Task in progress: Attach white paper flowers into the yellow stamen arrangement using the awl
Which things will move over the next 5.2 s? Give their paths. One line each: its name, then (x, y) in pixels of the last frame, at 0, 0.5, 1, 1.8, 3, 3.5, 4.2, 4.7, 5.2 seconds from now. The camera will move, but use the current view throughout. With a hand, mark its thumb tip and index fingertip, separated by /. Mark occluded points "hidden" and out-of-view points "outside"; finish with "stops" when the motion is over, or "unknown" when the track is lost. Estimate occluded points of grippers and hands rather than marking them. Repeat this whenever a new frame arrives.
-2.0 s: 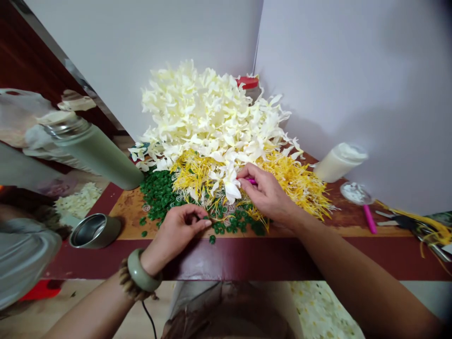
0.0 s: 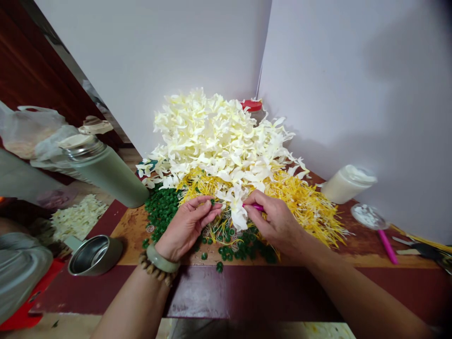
pink-handled awl: (257, 208) (263, 202) (264, 203) (247, 214) (256, 195) (280, 210) outside (288, 258) (243, 219)
full layered white paper flower: (237, 208) (243, 203) (243, 206) (230, 212) (203, 195) (247, 223) hidden hidden hidden
left hand: (212, 203)/(213, 198) (208, 200)/(207, 199) (214, 207)/(217, 194) (222, 209)/(222, 206) (200, 200)/(205, 187) (224, 219)/(227, 211) (231, 219)/(233, 231) (231, 225)/(232, 221) (231, 227)/(229, 213)
right hand: (248, 207)/(245, 211) (254, 203)/(252, 209) (253, 203)/(252, 207) (239, 214)/(238, 218) (255, 199)/(247, 187) (265, 220)/(269, 218) outside (288, 260)/(289, 271) (227, 218)/(228, 225)

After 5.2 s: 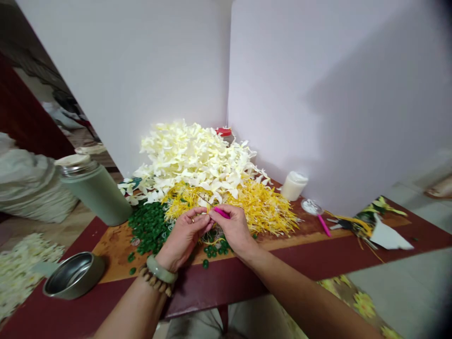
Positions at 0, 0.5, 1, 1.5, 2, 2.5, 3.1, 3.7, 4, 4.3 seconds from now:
pink-handled awl: (220, 212) (229, 200) (225, 209) (225, 209) (224, 213) (224, 209) (212, 215) (233, 193) (225, 202) (226, 205)
yellow stamen strand: (207, 214) (198, 208) (205, 213) (204, 213) (205, 213) (204, 211) (212, 219) hidden hidden hidden
left hand: (212, 219)/(210, 210) (198, 210)/(199, 209) (205, 214)/(205, 211) (205, 214)/(205, 212) (205, 215)/(206, 213) (203, 213)/(202, 209) (213, 217)/(214, 218) (199, 209)/(195, 206) (210, 209)/(207, 204) (212, 209)/(210, 209)
right hand: (208, 213)/(210, 219) (226, 200)/(223, 202) (226, 209)/(224, 211) (226, 208)/(226, 211) (228, 215)/(226, 216) (224, 210)/(219, 210) (217, 217)/(205, 212) (235, 196)/(227, 192) (232, 206)/(224, 206) (233, 208)/(225, 209)

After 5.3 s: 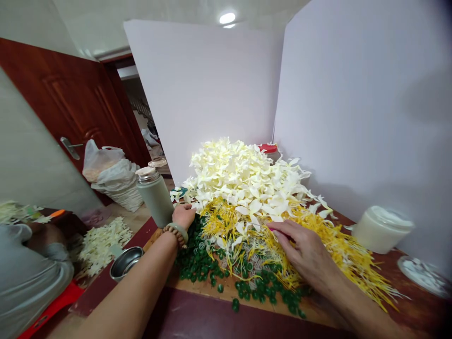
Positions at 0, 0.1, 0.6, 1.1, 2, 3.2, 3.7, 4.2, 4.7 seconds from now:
pink-handled awl: (271, 227) (271, 227) (270, 231) (267, 230) (262, 238) (258, 241) (272, 238) (264, 239) (258, 242)
white paper petal piece: hidden hidden (226, 220) (229, 224) (241, 234) (253, 243) (263, 238) (259, 240) (255, 243)
white paper petal piece: hidden hidden (238, 232) (236, 263) (236, 263) (236, 263) (229, 241) (237, 234) (236, 237)
right hand: (276, 231)/(265, 226) (277, 231)/(265, 226) (276, 235)/(263, 228) (274, 235)/(261, 228) (268, 241)/(254, 236) (263, 247)/(246, 236) (273, 240)/(256, 231) (268, 244)/(253, 235) (264, 247)/(250, 238)

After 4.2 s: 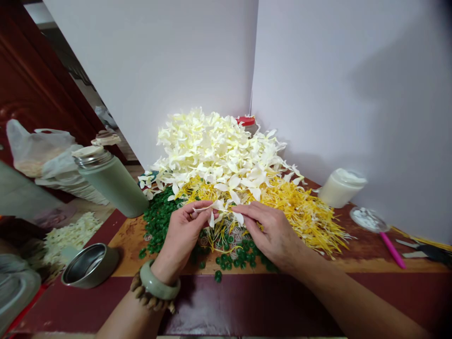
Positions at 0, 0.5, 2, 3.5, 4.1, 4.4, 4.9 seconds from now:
pink-handled awl: (242, 213) (236, 216) (233, 226) (230, 227) (215, 207) (227, 217) (225, 222)
white paper petal piece: (237, 215) (233, 218) (228, 223) (225, 228) (210, 214) (221, 218) (227, 222)
white paper petal piece: (212, 213) (212, 215) (225, 224) (223, 230) hidden hidden hidden
left hand: (216, 207)/(213, 203) (217, 213)/(213, 205) (230, 224)/(230, 209) (227, 226)/(238, 229) (216, 216)/(220, 215) (225, 221)/(232, 218) (226, 226)/(233, 217)
right hand: (246, 217)/(231, 210) (242, 220)/(229, 214) (235, 227)/(230, 220) (231, 231)/(223, 218) (242, 219)/(238, 200) (234, 226)/(228, 211) (234, 233)/(227, 235)

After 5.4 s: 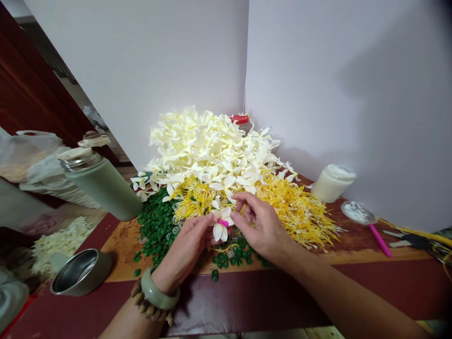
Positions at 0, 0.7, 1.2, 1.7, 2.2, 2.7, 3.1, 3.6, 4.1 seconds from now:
pink-handled awl: (222, 222) (222, 234) (218, 222) (218, 225) (209, 232) (225, 215) (258, 196) (263, 197) (261, 199)
white paper petal piece: (221, 225) (223, 223) (218, 216) (217, 217) (210, 220) (223, 215) (245, 195) (245, 197) (243, 200)
white paper petal piece: hidden hidden hidden hidden hidden hidden hidden (211, 217) (214, 198)
left hand: (216, 213)/(228, 221) (223, 218)/(223, 235) (217, 216)/(218, 225) (225, 225)/(226, 221) (226, 229)/(225, 231) (232, 227)/(226, 209) (223, 206)/(218, 213) (224, 220)/(215, 210) (222, 200)/(210, 191)
right hand: (235, 214)/(231, 203) (233, 219)/(226, 213) (232, 223)/(227, 212) (232, 222)/(225, 217) (216, 245)/(212, 222) (232, 226)/(227, 226) (257, 197)/(250, 197) (256, 197)/(249, 198) (254, 201)/(248, 202)

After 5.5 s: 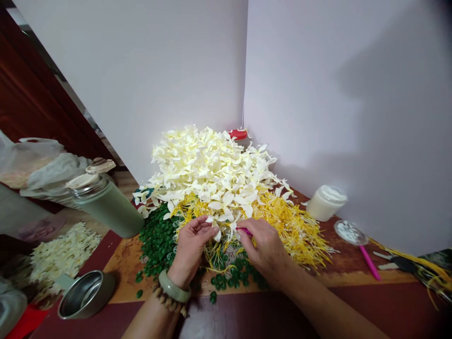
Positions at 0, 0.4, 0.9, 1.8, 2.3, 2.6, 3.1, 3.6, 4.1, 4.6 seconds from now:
pink-handled awl: (246, 231) (237, 232) (230, 238) (235, 228) (278, 206) (271, 213) (269, 215) (263, 224) (267, 222) (252, 239)
white paper petal piece: (232, 229) (229, 227) (225, 231) (230, 226) (263, 202) (256, 208) (256, 212) (252, 221) (252, 218) (237, 238)
white paper petal piece: (214, 227) (225, 227) (223, 232) hidden hidden hidden hidden hidden hidden hidden
left hand: (219, 228)/(213, 219) (226, 233)/(221, 220) (225, 232)/(223, 225) (226, 234)/(227, 217) (227, 226)/(225, 221) (234, 215)/(230, 216) (222, 261)/(217, 262) (222, 290)/(220, 281) (218, 242)/(217, 236) (213, 241)/(213, 236)
right hand: (242, 230)/(236, 233) (238, 234)/(233, 235) (234, 239)/(229, 237) (238, 232)/(233, 236) (270, 204)/(268, 208) (264, 213)/(261, 216) (260, 211)/(263, 219) (259, 222)/(253, 224) (260, 221)/(254, 220) (246, 239)/(240, 241)

